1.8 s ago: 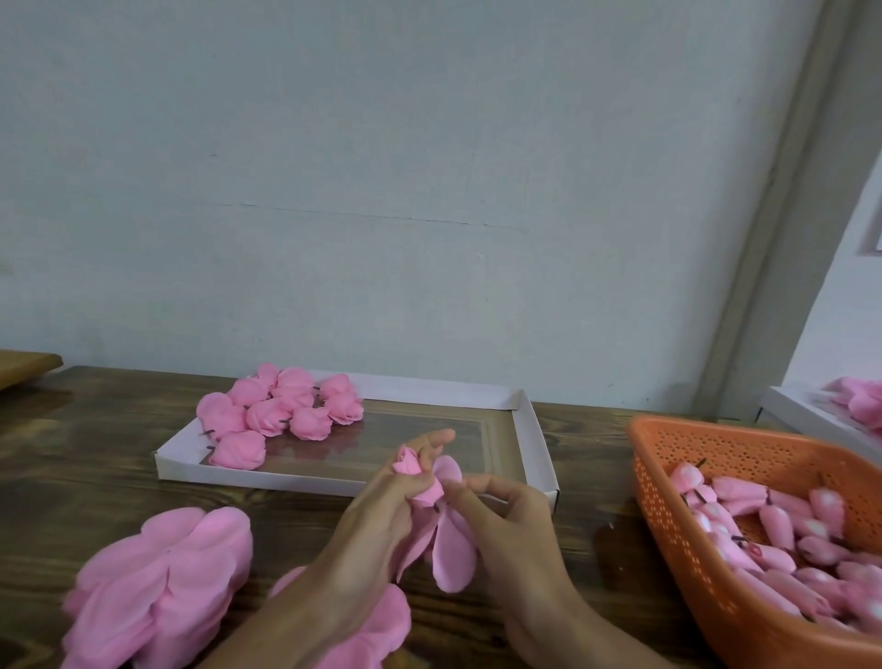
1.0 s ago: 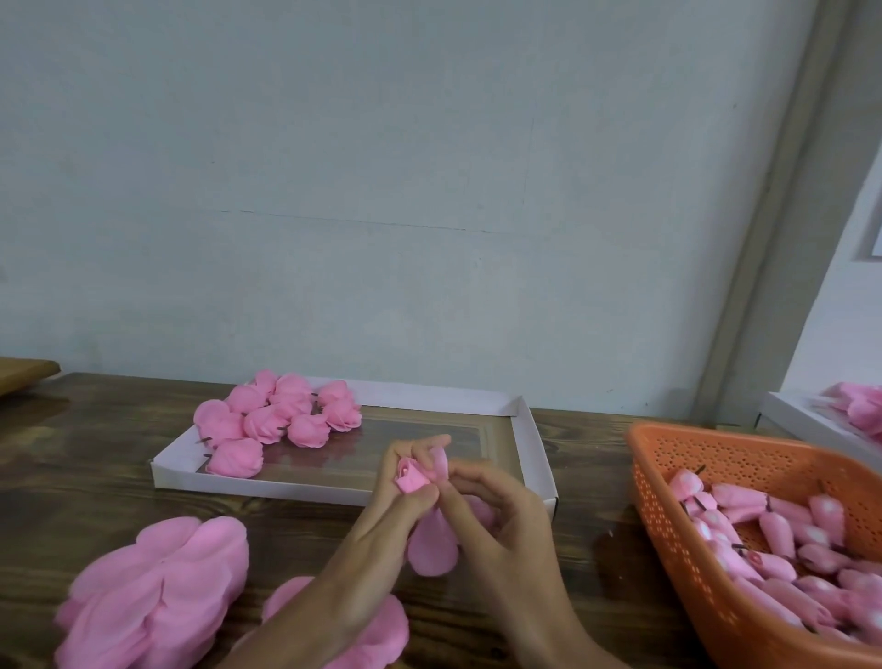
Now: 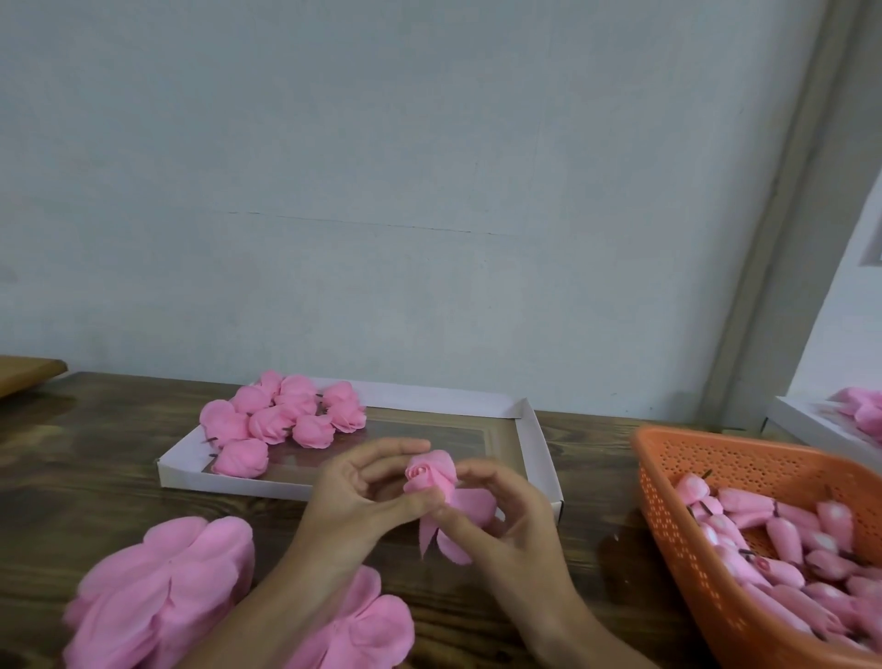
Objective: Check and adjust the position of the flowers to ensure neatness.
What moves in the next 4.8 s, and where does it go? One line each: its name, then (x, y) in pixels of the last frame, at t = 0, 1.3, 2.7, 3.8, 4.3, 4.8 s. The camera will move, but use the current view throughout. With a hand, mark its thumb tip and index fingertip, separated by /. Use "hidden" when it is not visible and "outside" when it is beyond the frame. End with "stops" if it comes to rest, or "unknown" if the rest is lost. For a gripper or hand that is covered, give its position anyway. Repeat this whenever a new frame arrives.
pink foam rose: (438, 490) (454, 481) (459, 479) (437, 487) (453, 478) (444, 498)
left hand: (443, 503)/(430, 440) (425, 455)/(420, 444) (437, 487)/(432, 469) (438, 476)/(437, 448) (430, 466)/(431, 438) (424, 473)/(428, 465)
right hand: (429, 506)/(442, 476) (453, 495)/(459, 458) (452, 495)/(461, 462) (430, 503)/(431, 455) (450, 493)/(455, 451) (436, 515)/(436, 471)

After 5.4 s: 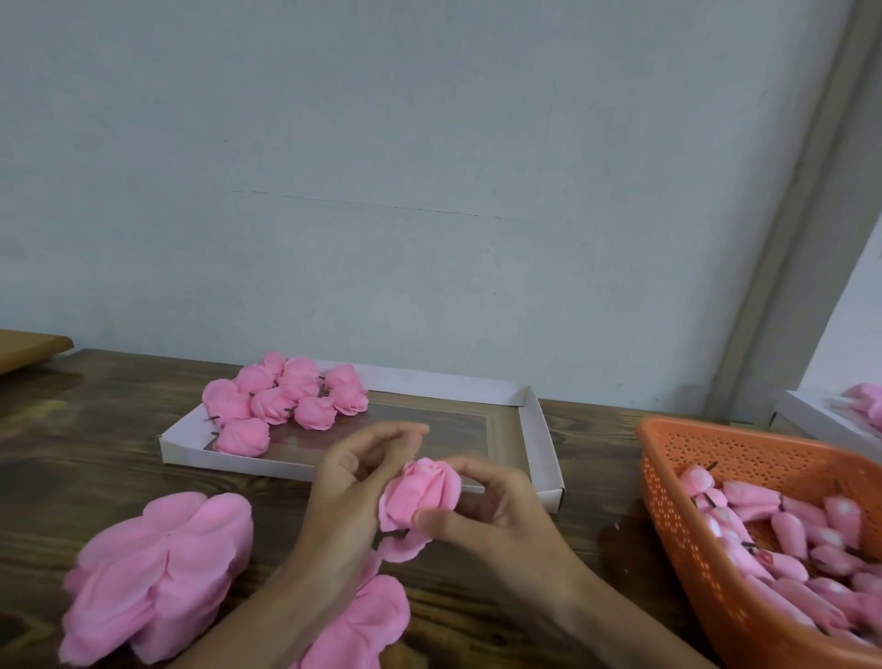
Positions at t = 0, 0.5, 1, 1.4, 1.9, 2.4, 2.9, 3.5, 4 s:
pink foam rose: (420, 497) (390, 498) (379, 495) (390, 499) (407, 492) (400, 497) (399, 495) (398, 500) (402, 503)
left hand: (413, 439)/(426, 435) (363, 416)/(396, 478) (344, 416)/(379, 465) (360, 421)/(389, 474) (411, 444)/(427, 456) (411, 448)/(441, 445) (419, 462)/(434, 460) (411, 481)/(430, 469) (407, 479)/(434, 473)
right hand: (418, 517)/(408, 481) (411, 518)/(423, 480) (399, 537)/(393, 517) (387, 543)/(389, 530) (395, 531)/(451, 480) (408, 523)/(431, 507) (392, 533)/(414, 507) (424, 514)/(435, 520) (436, 503)/(445, 519)

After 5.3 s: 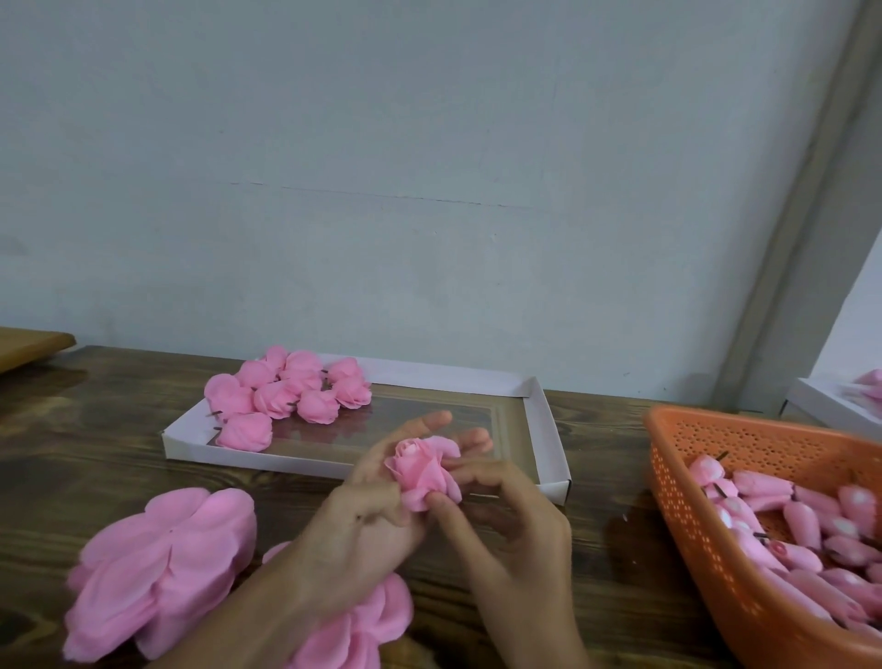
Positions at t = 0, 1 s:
left hand: (424, 528)/(460, 434) (460, 477)/(457, 437)

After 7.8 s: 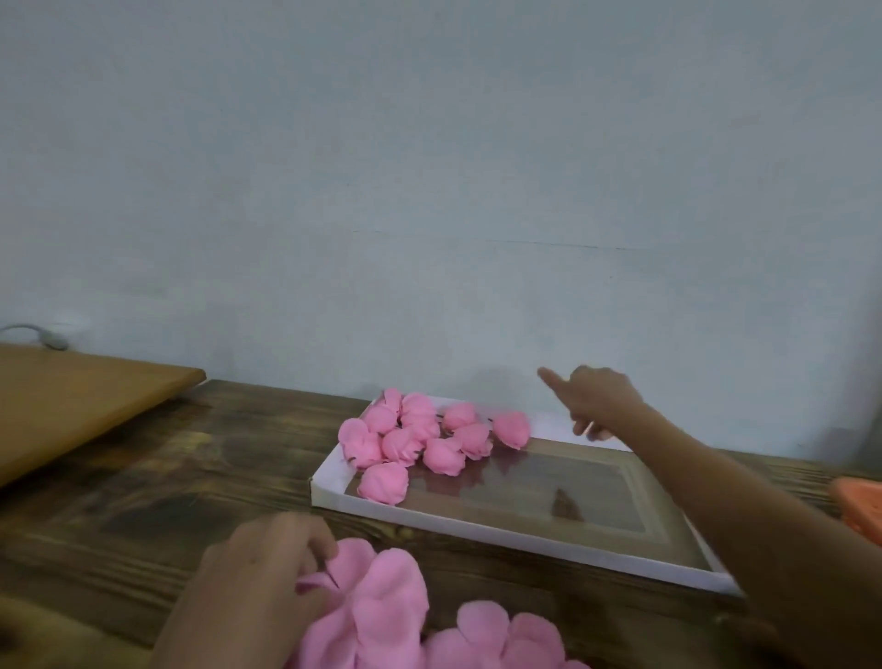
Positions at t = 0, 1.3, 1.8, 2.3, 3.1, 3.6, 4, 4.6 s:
pink five-petal foam cutout: (356, 593) hidden (596, 507) (590, 520) (628, 546) (655, 584) (657, 574) (643, 574)
pink foam bud with stem: hidden hidden (676, 469) (653, 520) (661, 518) (665, 521) (669, 512) (661, 536)

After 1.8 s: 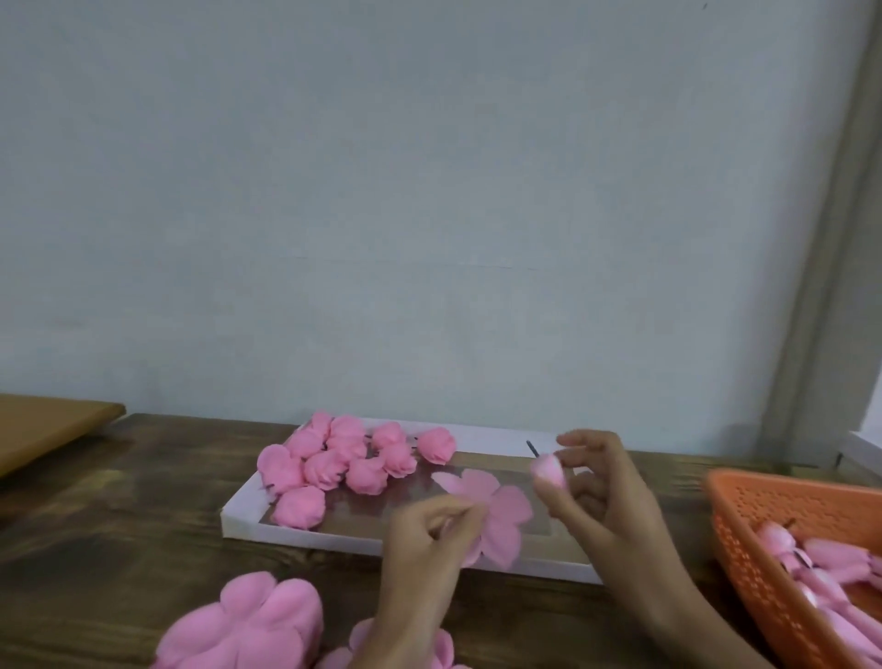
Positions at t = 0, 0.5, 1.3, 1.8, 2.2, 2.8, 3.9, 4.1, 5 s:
pink five-petal foam cutout: (487, 513) (485, 527) (511, 548) (530, 581) (531, 572) (515, 573) (497, 563) (497, 565) (516, 566)
pink foam bud with stem: (549, 472) (534, 522) (541, 519) (539, 521) (543, 513) (533, 535) (524, 527) (523, 530) (531, 529)
left hand: (485, 518)/(496, 517) (504, 534)/(468, 483) (523, 547)/(520, 499) (523, 534)/(537, 515) (518, 534)/(505, 489) (515, 526)/(516, 516) (492, 515)/(497, 520) (495, 515)/(497, 514) (509, 518)/(511, 507)
right hand: (539, 486)/(549, 452) (521, 542)/(514, 512) (525, 538)/(522, 516) (524, 558)/(543, 507) (540, 539)/(535, 511) (520, 566)/(525, 533) (519, 550)/(529, 520) (517, 551)/(526, 524) (521, 551)/(535, 519)

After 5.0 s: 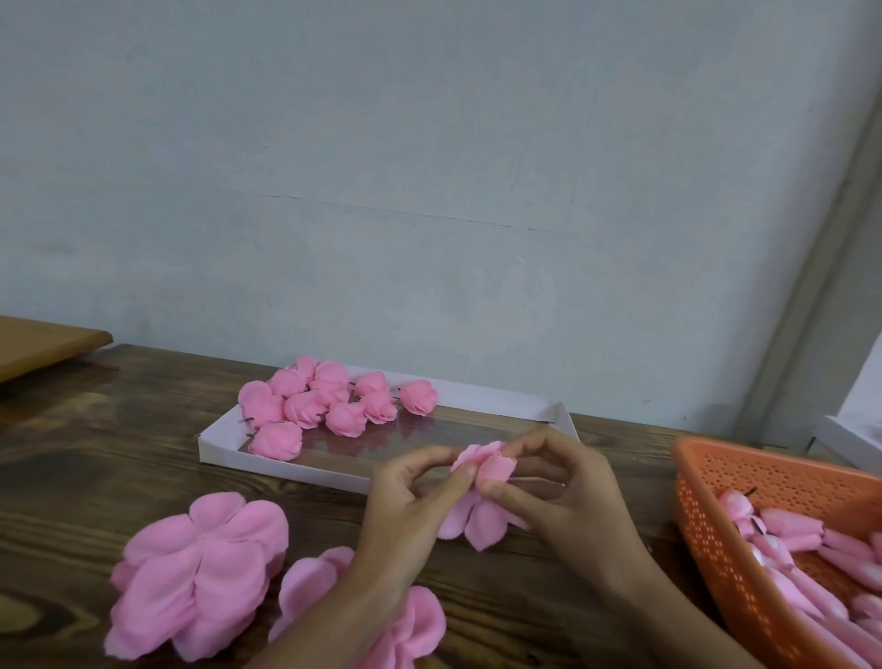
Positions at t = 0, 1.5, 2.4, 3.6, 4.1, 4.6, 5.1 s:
pink five-petal foam cutout: (477, 503) (466, 516) (479, 507) (493, 499) (498, 502) (496, 507) (452, 543)
pink foam bud with stem: (495, 470) (483, 487) (496, 470) (509, 462) (514, 476) (503, 470) (449, 503)
left hand: (475, 460)/(479, 450) (466, 464)/(471, 450) (482, 468)/(483, 444) (479, 467)/(474, 434) (482, 470)/(478, 468) (448, 439)/(473, 453) (433, 438)/(459, 487)
right hand: (483, 489)/(500, 462) (476, 505)/(494, 473) (486, 492)/(491, 459) (499, 481)/(502, 438) (506, 495)/(504, 469) (493, 493)/(494, 466) (432, 530)/(470, 495)

